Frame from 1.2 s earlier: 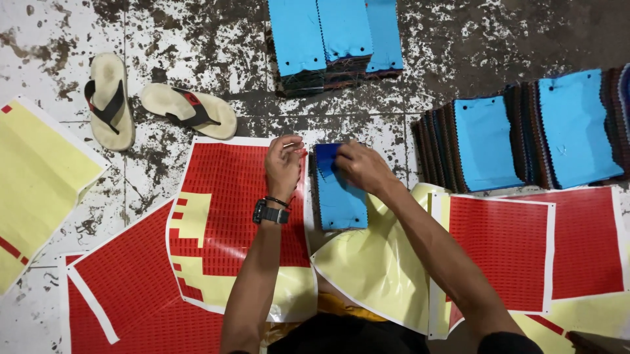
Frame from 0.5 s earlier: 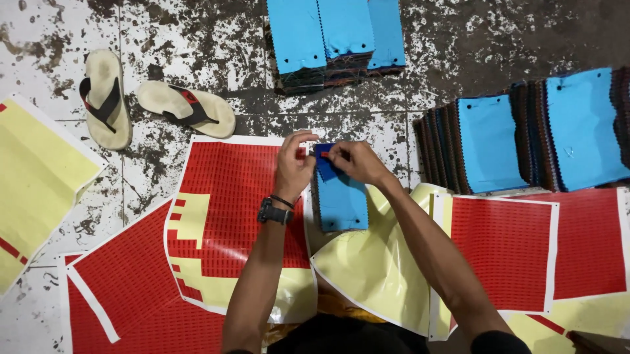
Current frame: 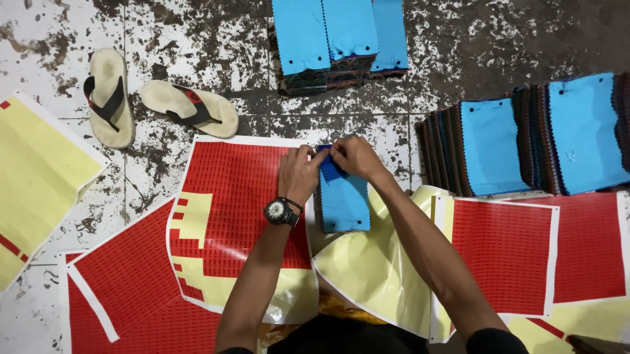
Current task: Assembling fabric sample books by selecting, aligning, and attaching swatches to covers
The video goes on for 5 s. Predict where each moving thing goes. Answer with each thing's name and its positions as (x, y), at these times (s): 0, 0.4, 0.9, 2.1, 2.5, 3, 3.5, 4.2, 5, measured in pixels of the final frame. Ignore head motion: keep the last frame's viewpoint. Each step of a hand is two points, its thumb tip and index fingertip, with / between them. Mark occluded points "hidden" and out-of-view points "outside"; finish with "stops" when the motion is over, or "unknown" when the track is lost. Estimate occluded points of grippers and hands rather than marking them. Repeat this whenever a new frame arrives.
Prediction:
small red sticker: hidden hidden hidden hidden hidden hidden (325, 168) (331, 150) hidden
left hand: (313, 161)/(325, 152) (305, 163)/(315, 148) (309, 149)/(314, 144) (313, 161)/(321, 155) (317, 161)/(328, 152) (309, 142)/(316, 130) (306, 138)/(310, 129) (316, 165)/(327, 154) (308, 143)/(312, 133)
right hand: (334, 156)/(335, 156) (341, 145)/(344, 152) (346, 169)/(346, 166) (336, 153)/(337, 156) (345, 149)/(341, 137) (338, 177)/(336, 169) (334, 175)/(332, 173) (337, 156)/(336, 156) (354, 189)/(351, 183)

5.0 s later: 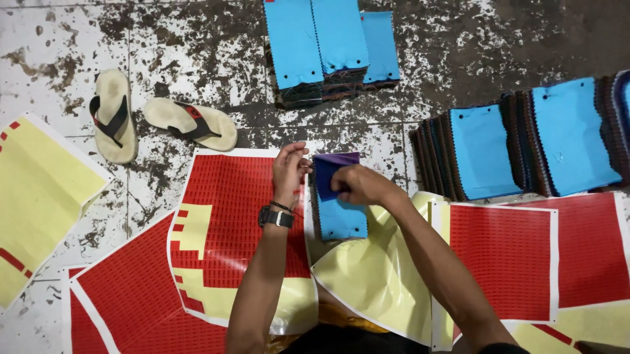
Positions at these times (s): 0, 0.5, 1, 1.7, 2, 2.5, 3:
small red sticker: hidden (319, 185) (322, 158) (320, 156) (320, 155) hidden hidden
left hand: (299, 153)/(302, 144) (310, 149)/(316, 142) (301, 171)/(307, 165) (312, 171)/(321, 159) (300, 166)/(307, 156) (298, 170)/(305, 166) (314, 165)/(321, 161)
right hand: (345, 197)/(342, 190) (326, 186)/(323, 186) (328, 160)/(331, 164) (340, 158)/(336, 145) (337, 148)/(339, 150) (337, 153)/(343, 157) (348, 192)/(329, 161)

